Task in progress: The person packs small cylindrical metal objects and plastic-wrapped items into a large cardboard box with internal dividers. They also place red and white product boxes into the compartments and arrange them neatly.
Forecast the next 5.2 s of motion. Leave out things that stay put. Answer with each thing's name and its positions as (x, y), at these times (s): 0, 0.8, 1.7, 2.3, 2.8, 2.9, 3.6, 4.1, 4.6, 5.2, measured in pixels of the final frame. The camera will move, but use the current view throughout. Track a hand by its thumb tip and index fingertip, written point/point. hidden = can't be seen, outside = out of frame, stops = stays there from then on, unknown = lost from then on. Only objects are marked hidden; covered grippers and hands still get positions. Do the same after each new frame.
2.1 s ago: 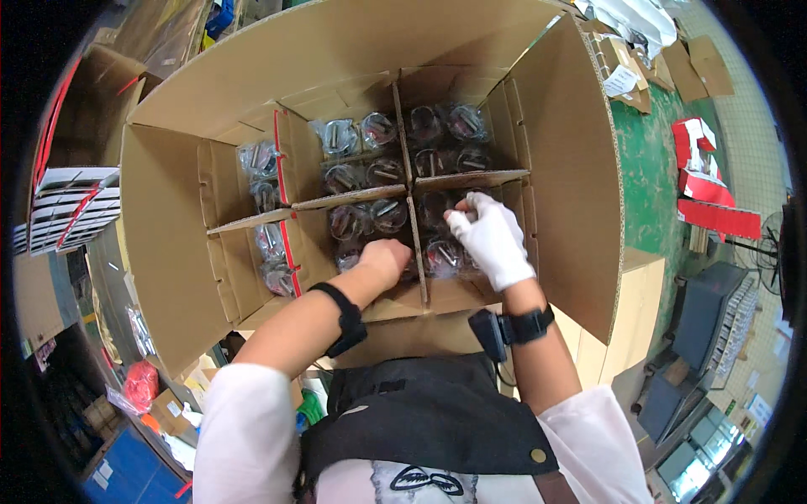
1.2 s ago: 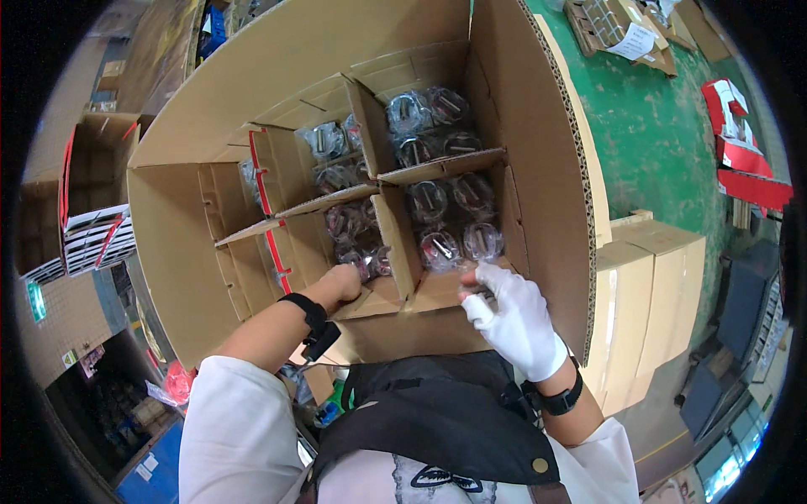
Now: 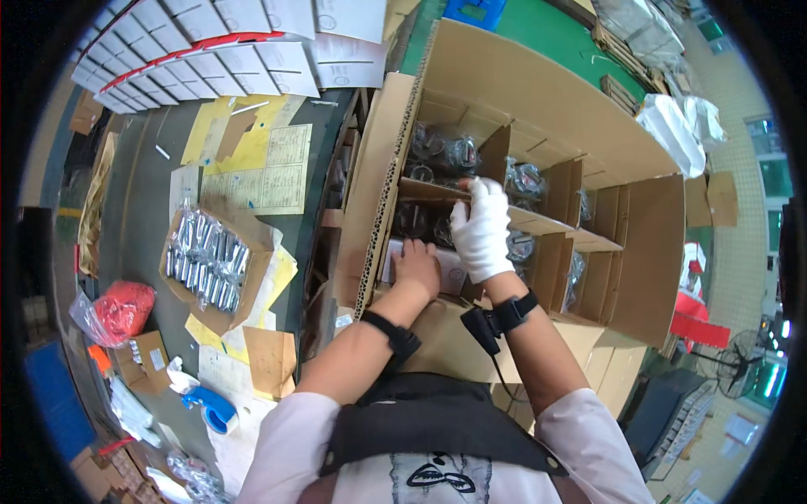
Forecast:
red and white ABCO product box: (426, 246) (433, 240) (428, 244) (443, 238) (443, 241) (444, 244) (437, 239) (426, 247) stops
left hand: (432, 267)/(425, 244) (428, 285)/(431, 261) (432, 286)/(429, 264) (426, 256)/(428, 243) (435, 254)/(427, 234) (432, 231)/(442, 240) (415, 250)/(397, 232) (438, 245)/(406, 213) (501, 294)/(497, 284) (492, 279)/(490, 277)
right hand: (461, 201)/(465, 182) (450, 225)/(447, 197) (457, 211)/(456, 197) (447, 222)/(452, 221) (426, 264)/(441, 231) (439, 236)/(452, 217) (415, 223)/(420, 230) (513, 320)/(526, 296) (499, 267)/(500, 277) (528, 270)/(527, 240)

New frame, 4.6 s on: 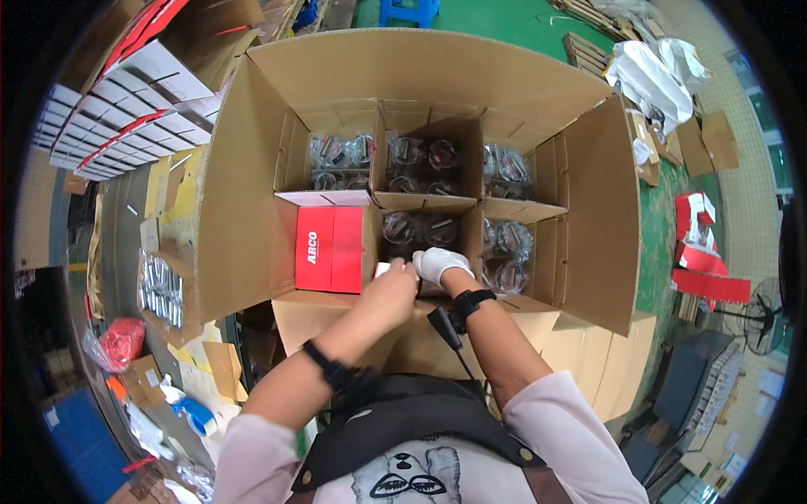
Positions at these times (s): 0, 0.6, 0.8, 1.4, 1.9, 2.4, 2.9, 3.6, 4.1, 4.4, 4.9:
left hand: (410, 288)/(407, 277) (424, 271)/(424, 269) (435, 270)/(434, 262) (422, 282)/(420, 281) (407, 278)/(407, 252) (426, 242)/(426, 243) (344, 249)/(347, 241) (411, 247)/(379, 221) (436, 267)/(430, 231) (434, 258)/(435, 228) (491, 276)/(482, 263)
right hand: (415, 259)/(426, 268) (439, 257)/(427, 224) (435, 234)/(431, 222) (425, 227)/(425, 227) (453, 261)/(454, 233) (420, 253)/(446, 225) (415, 252)/(448, 223) (420, 249)/(427, 237) (506, 309)/(512, 297) (498, 291)/(505, 291) (521, 230)/(530, 211)

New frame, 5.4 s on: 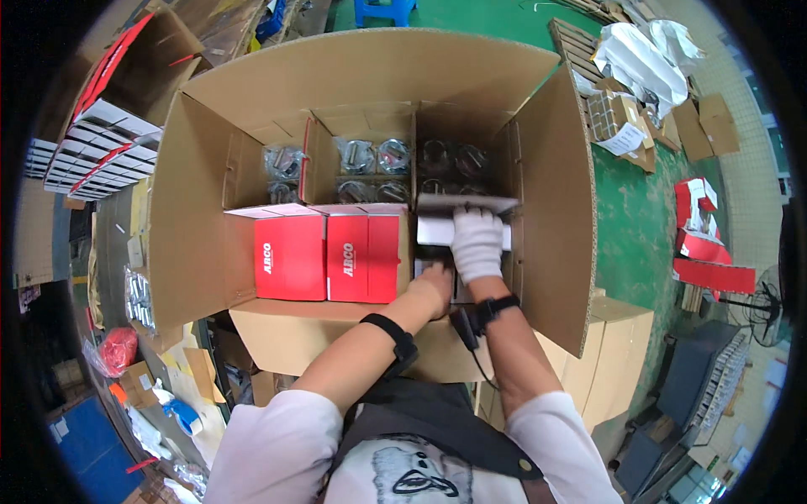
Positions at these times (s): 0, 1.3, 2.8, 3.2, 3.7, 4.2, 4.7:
left hand: (439, 299)/(441, 276) (463, 248)/(466, 257) (464, 267)/(466, 238) (455, 226)/(457, 199) (463, 195)/(458, 183) (463, 203)/(461, 189) (461, 206)/(451, 173)
right hand: (463, 225)/(464, 223) (462, 257)/(487, 235) (464, 221)/(482, 198) (449, 179)/(462, 187) (470, 144)/(468, 133) (466, 155)/(472, 144) (494, 163)/(510, 145)

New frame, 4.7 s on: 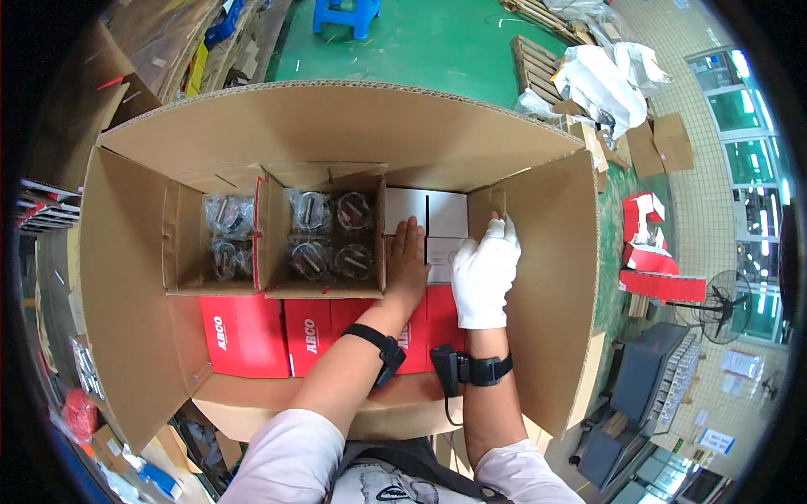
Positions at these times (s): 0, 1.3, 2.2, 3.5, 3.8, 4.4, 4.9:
left hand: (427, 264)/(418, 228) (422, 312)/(422, 326) (437, 265)/(430, 232) (350, 271)/(343, 246) (345, 269)/(334, 233) (326, 226)/(344, 234) (262, 295)/(282, 290)
right hand: (477, 237)/(496, 218) (376, 218)/(388, 207) (454, 288)/(448, 271) (336, 230)/(341, 198) (353, 242)/(352, 233) (342, 229)/(387, 199) (299, 216)/(329, 192)

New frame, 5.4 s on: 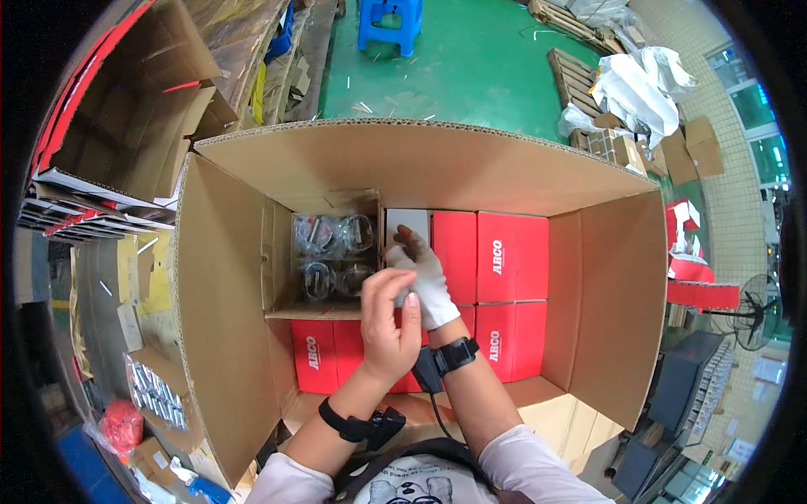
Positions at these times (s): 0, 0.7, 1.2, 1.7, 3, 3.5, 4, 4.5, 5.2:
left hand: (412, 294)/(408, 276) (431, 253)/(412, 222) (357, 364)/(355, 342) (338, 252)/(327, 249) (349, 275)/(327, 257) (346, 274)/(331, 244) (344, 255)/(338, 226) (328, 248)/(342, 242) (290, 286)/(273, 261)
right hand: (390, 247)/(399, 233) (470, 278)/(467, 263) (296, 323)/(312, 301) (341, 234)/(353, 206) (354, 239)/(355, 219) (366, 241)/(378, 221) (393, 276)/(415, 253) (346, 245)/(385, 219) (342, 245)/(358, 211)

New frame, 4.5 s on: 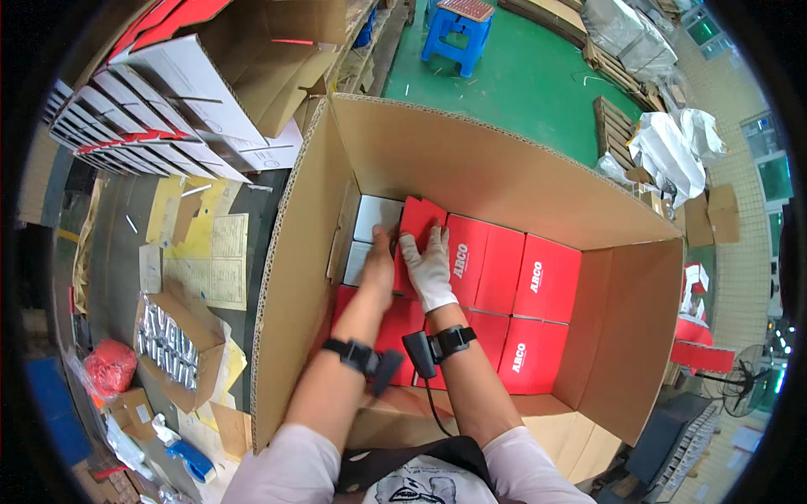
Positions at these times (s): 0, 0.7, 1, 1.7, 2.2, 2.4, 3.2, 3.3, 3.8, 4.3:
red and white ABCO product box: (393, 246) (386, 247) (379, 246) (383, 249) (373, 266) (373, 266) (373, 266) (373, 266) (373, 266) hidden
left hand: (379, 237)/(388, 235) (350, 262)/(336, 235) (363, 234)/(352, 212) (399, 253)/(389, 221) outside/(247, 449) unknown
right hand: (398, 237)/(434, 221) (389, 238)/(411, 208) (369, 221)/(369, 218) (446, 310)/(445, 301) (483, 271)/(460, 230) unknown

